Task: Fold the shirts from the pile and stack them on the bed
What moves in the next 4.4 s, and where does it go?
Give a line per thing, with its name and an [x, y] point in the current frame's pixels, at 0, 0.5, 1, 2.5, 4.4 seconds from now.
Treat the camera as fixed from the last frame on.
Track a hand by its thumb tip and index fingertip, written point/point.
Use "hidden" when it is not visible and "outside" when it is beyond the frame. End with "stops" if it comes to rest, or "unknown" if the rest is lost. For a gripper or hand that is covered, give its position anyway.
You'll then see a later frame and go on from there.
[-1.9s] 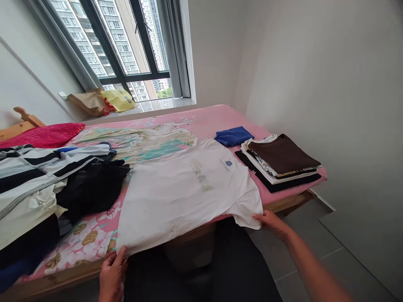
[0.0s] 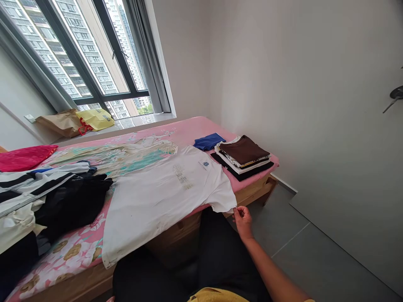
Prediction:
white T-shirt: [165, 195] [166, 196] [166, 195] [167, 196] [164, 183]
right hand: [234, 208]/[237, 210] [238, 212]/[238, 212] [231, 209]/[231, 206] [236, 204]/[233, 208] [216, 165]/[217, 168]

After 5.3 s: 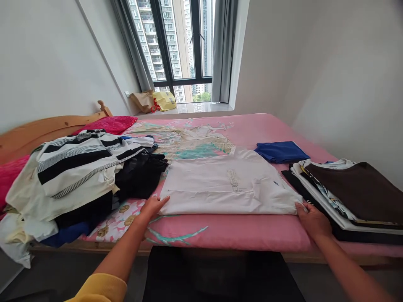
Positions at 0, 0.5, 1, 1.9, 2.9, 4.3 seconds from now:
right hand: [297, 203]/[301, 206] [297, 201]/[299, 205] [304, 193]/[299, 196] unknown

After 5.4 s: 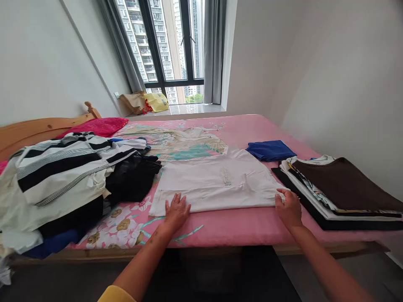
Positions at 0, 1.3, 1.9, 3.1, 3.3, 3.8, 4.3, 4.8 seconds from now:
white T-shirt: [215, 185] [214, 185] [216, 184] [215, 184] [219, 187] [221, 204] stops
left hand: [190, 206]/[187, 197] [167, 197]/[173, 189] [164, 204]/[155, 207] [159, 204]/[155, 210] [155, 211]/[150, 216] [150, 224]/[148, 219] [184, 223]/[179, 208] [172, 216]/[165, 204]
right hand: [278, 195]/[277, 190] [262, 205]/[259, 199] [263, 204]/[261, 199] [283, 194]/[286, 198] [290, 204]/[295, 202] [306, 222]/[310, 215] [252, 212]/[252, 200] [253, 208]/[253, 199]

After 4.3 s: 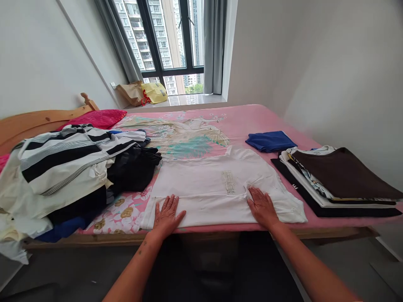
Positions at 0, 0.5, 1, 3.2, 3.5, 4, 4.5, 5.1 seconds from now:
white T-shirt: [217, 191] [219, 191] [215, 192] [216, 198] [218, 201] [212, 198] [212, 200] [216, 194]
left hand: [183, 211]/[178, 198] [171, 205]/[165, 194] [191, 182]/[187, 173] [153, 187]/[160, 187] [151, 191]/[157, 191] [161, 194]/[164, 189] [249, 201]/[246, 184] [251, 199]/[251, 189]
right hand: [249, 200]/[248, 189] [250, 196]/[250, 188] [229, 174]/[230, 167] [261, 186]/[259, 184] [268, 188]/[264, 186] [273, 199]/[269, 194] [276, 185]/[275, 185] [285, 194]/[278, 190]

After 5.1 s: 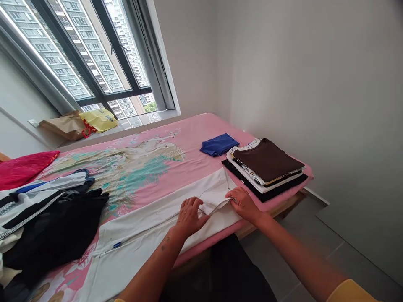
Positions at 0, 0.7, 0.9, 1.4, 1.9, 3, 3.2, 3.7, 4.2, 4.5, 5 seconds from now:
white T-shirt: [169, 228] [170, 225] [172, 225] [174, 223] [173, 223] [172, 227] [171, 227] [172, 224] [174, 219] [180, 215] [180, 213]
left hand: [207, 218]/[205, 206] [213, 216]/[212, 209] [226, 207]/[221, 194] [212, 198]/[215, 192] [223, 211]/[228, 200] [224, 213]/[228, 201] [223, 213]/[228, 202] [216, 210]/[218, 198] [212, 204]/[223, 202] [223, 185]/[228, 182] [232, 187]/[231, 178]
right hand: [233, 200]/[227, 198] [233, 199]/[229, 196] [232, 199]/[227, 197] [220, 203]/[213, 195] [222, 179]/[218, 175] [214, 180]/[217, 172] [212, 179]/[215, 171] [260, 211]/[255, 211] [249, 225]/[244, 223] [237, 211]/[233, 211] [232, 211]/[232, 221]

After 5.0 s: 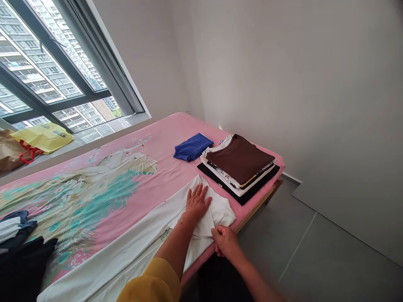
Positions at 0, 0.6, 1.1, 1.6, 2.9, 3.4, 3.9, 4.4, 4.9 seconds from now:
white T-shirt: [151, 248] [144, 260] [156, 267] [156, 267] [156, 267] [157, 267] [163, 263] [176, 250] [174, 251]
left hand: [210, 198]/[208, 186] [197, 230]/[191, 212] [162, 298]/[165, 278] outside outside outside outside/[72, 296] outside/[106, 287] outside/[102, 283]
right hand: [211, 228]/[213, 240] [195, 209]/[195, 198] [191, 218]/[194, 203] [182, 239]/[182, 222] outside outside outside outside/[99, 294] outside/[80, 300]

